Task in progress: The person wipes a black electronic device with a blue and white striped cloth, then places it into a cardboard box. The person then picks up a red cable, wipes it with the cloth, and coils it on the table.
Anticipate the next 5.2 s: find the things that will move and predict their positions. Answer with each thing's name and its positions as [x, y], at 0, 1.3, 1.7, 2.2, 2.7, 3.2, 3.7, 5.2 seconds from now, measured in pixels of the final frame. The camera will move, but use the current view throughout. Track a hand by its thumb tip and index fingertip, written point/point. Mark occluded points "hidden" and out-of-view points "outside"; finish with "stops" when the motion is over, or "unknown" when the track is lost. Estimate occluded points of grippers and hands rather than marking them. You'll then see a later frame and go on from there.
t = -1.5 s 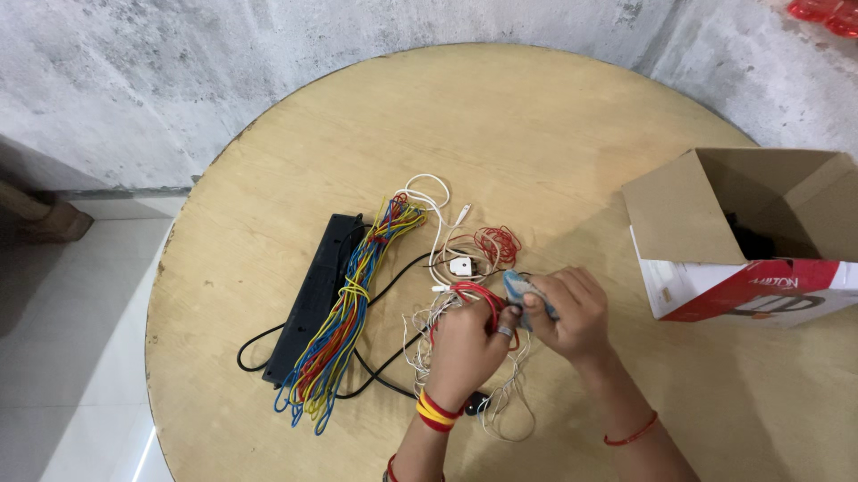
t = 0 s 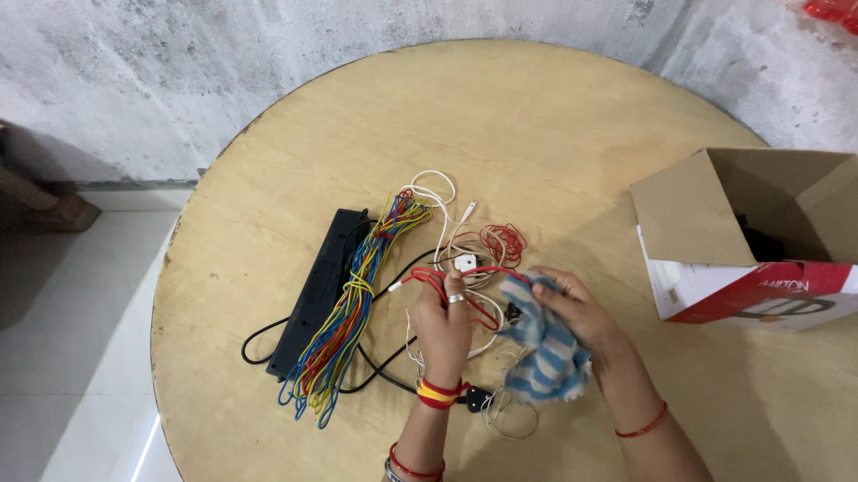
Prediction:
red USB cable: [456, 285] [460, 296] [464, 299] [470, 298] [488, 300] [472, 296] [473, 285] [529, 311]
blue and white striped cloth: [544, 343] [506, 339] [530, 316] [537, 296] [622, 258] [515, 292] [656, 247] [584, 268]
left hand: [453, 273]/[457, 293] [429, 276]/[459, 267] [441, 274]/[467, 282] [455, 276]/[478, 276] [501, 295]/[514, 295] [497, 289]/[510, 297] [476, 290]/[491, 281] [525, 325]/[536, 333]
right hand: [531, 286]/[517, 288] [499, 305]/[489, 294] [540, 263]/[518, 273] [559, 256]/[543, 259] [655, 251]/[658, 233] [519, 295]/[512, 284] [692, 252]/[675, 250] [606, 247]/[602, 251]

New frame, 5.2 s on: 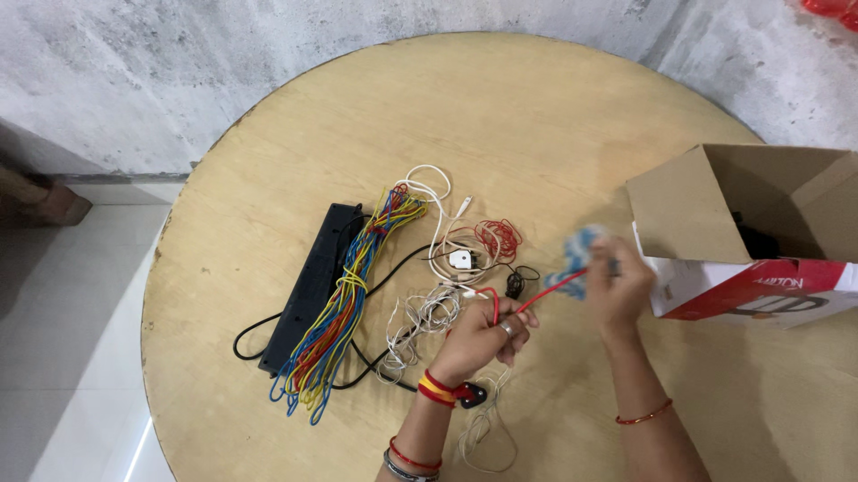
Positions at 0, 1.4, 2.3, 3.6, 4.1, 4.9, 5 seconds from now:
red USB cable: [526, 305] [565, 275] [556, 261] [561, 246] [583, 249] [576, 269] [575, 268]
blue and white striped cloth: [581, 262] [495, 280] [516, 285] [607, 279] [522, 302] [519, 312] [530, 302]
left hand: [521, 320]/[533, 328] [504, 298]/[506, 315] [507, 313]/[512, 300] [510, 317]/[510, 305] [514, 327]/[522, 320] [515, 317]/[519, 319] [529, 323]/[540, 307]
right hand: [603, 241]/[599, 245] [500, 288]/[509, 277] [528, 273]/[534, 273] [698, 252]/[666, 236] [523, 284]/[533, 279] [510, 285]/[513, 281] [527, 273]/[531, 275]

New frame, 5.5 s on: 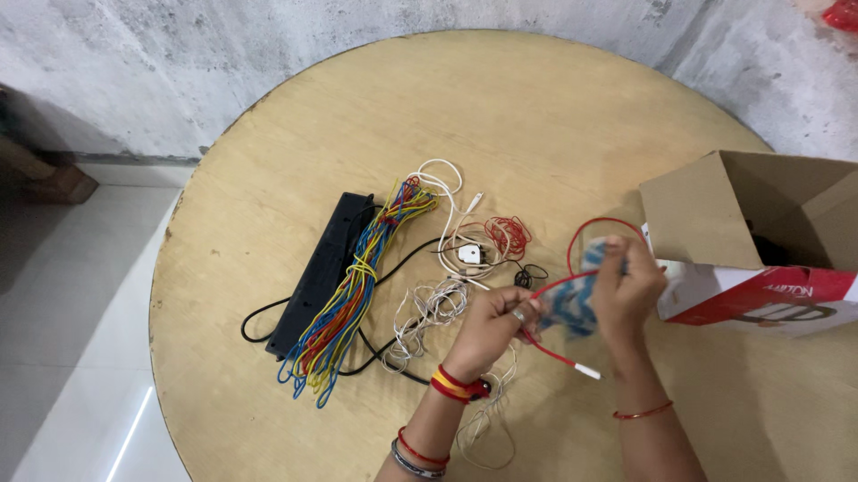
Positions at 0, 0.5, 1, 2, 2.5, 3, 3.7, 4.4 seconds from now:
red USB cable: [570, 277] [572, 248] [563, 250] [546, 249] [555, 257] [535, 271] [568, 259] [538, 275]
blue and white striped cloth: [579, 295] [579, 282] [634, 266] [558, 281] [512, 300] [594, 307] [531, 310] [631, 314]
left hand: [532, 304]/[541, 310] [532, 297]/[541, 288] [513, 287]/[528, 280] [505, 291]/[509, 278] [490, 286]/[489, 265] [467, 272]/[478, 279] [481, 273]/[497, 262] [463, 266]/[477, 269]
right hand: [616, 240]/[610, 249] [584, 279]/[594, 254] [677, 245]/[682, 249] [570, 249]/[556, 245] [500, 298]/[491, 266] [567, 282]/[558, 269] [494, 292]/[492, 273] [592, 289]/[591, 282]

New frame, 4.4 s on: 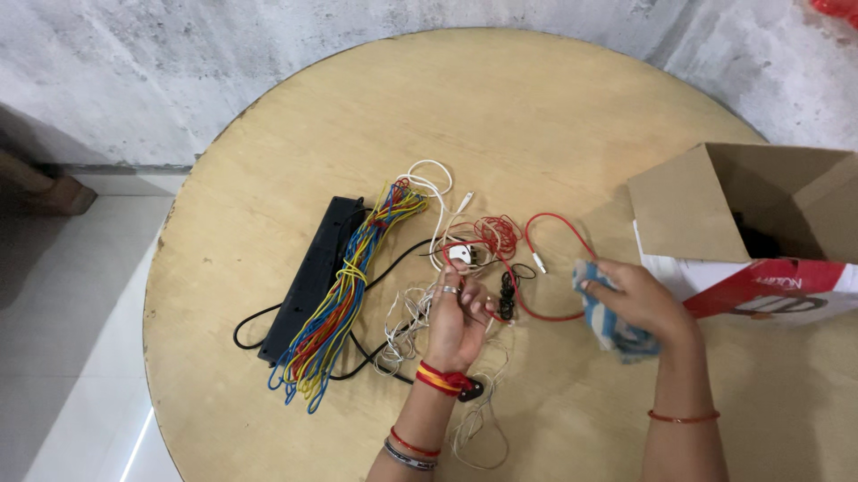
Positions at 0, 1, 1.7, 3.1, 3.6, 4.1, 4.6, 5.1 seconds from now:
red USB cable: [526, 274] [554, 249] [535, 239] [505, 262] [517, 270] [505, 263] [468, 248] [505, 265]
blue and white striped cloth: [611, 316] [560, 420] stops
left hand: [450, 267]/[463, 269] [498, 287]/[509, 295] [452, 254]/[474, 240] [502, 290]/[509, 261] [514, 301]/[523, 295] [502, 286]/[521, 262] [477, 256]/[475, 226] [513, 293]/[519, 262]
right hand: [581, 286]/[581, 279] [596, 233]/[595, 230] [558, 250]/[555, 242] [520, 282]/[519, 274] [534, 268]/[540, 254] [521, 261]/[509, 257] [505, 307]/[501, 301] [527, 287]/[530, 276]

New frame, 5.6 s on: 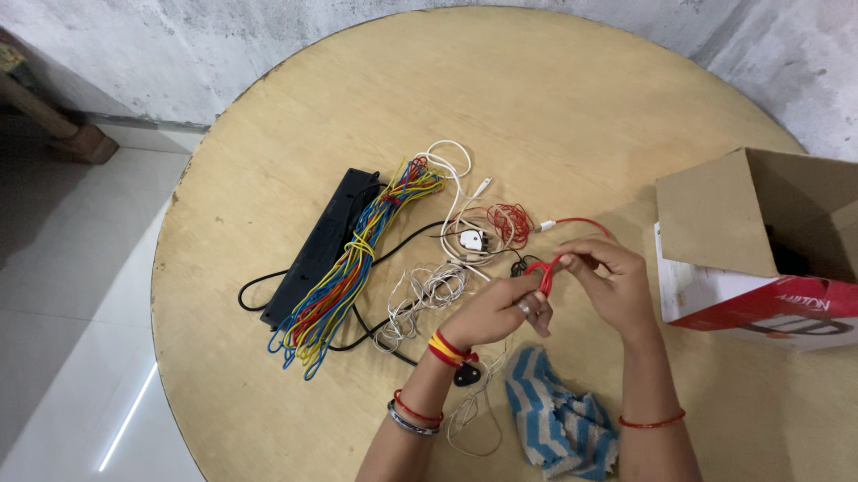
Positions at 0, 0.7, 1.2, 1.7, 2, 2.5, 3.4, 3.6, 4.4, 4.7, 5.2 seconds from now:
red USB cable: [544, 274] [483, 234] [496, 248] [540, 286] [531, 300] [475, 245] [539, 288] [557, 304] [494, 254] stops
left hand: [534, 294]/[542, 309] [500, 243]/[504, 242] [514, 270]/[506, 260] [521, 310]/[539, 314] [523, 306]/[556, 296] [470, 237]/[483, 210] [539, 319]/[538, 307] [559, 332]/[572, 333] [474, 242]/[513, 224] [479, 245]/[519, 232] [471, 237]/[479, 261]
right hand: [564, 258]/[560, 249] [506, 290]/[506, 292] [532, 261]/[535, 252] [549, 257]/[551, 249] [550, 259]/[548, 259] [502, 284]/[496, 284] [568, 269]/[575, 261] [568, 271]/[579, 264] [518, 262]/[501, 261] [508, 270]/[495, 263] [508, 260]/[495, 256]

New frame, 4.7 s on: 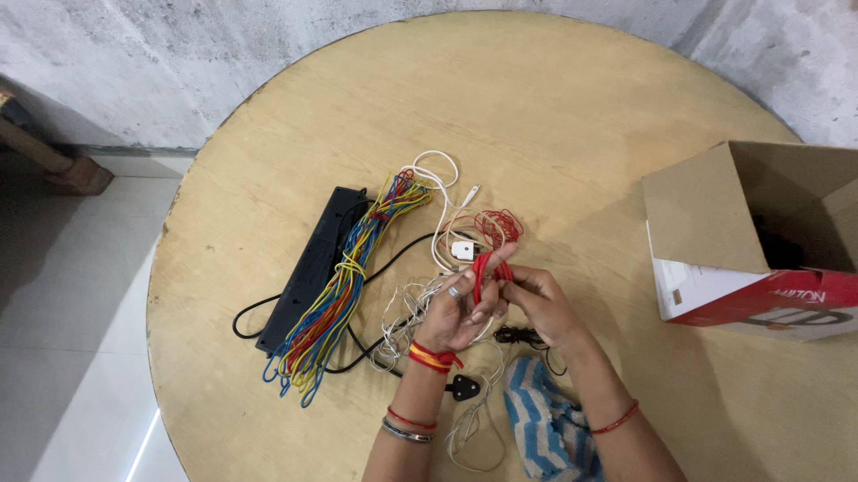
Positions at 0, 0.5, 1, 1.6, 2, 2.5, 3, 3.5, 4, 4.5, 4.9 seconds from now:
red USB cable: [489, 273] [490, 271] [503, 269] [494, 273] [495, 277] [502, 281] stops
left hand: [467, 268]/[508, 250] [461, 257]/[471, 281] [478, 260]/[493, 277] [469, 259]/[488, 266] [474, 258]/[487, 273] [491, 266]/[489, 264] [475, 271]/[486, 280] [491, 276]/[483, 268] [487, 273]/[484, 261] [485, 266]/[481, 266] [489, 268]/[490, 264]
right hand: [502, 287]/[488, 281] [501, 277]/[487, 274] [515, 262]/[505, 254] [499, 292]/[495, 252] [501, 279]/[499, 256] [526, 260]/[517, 254] [525, 263]/[522, 254] [522, 261]/[524, 266] [533, 255]/[525, 243] [532, 255]/[525, 234] [535, 266]/[528, 259]

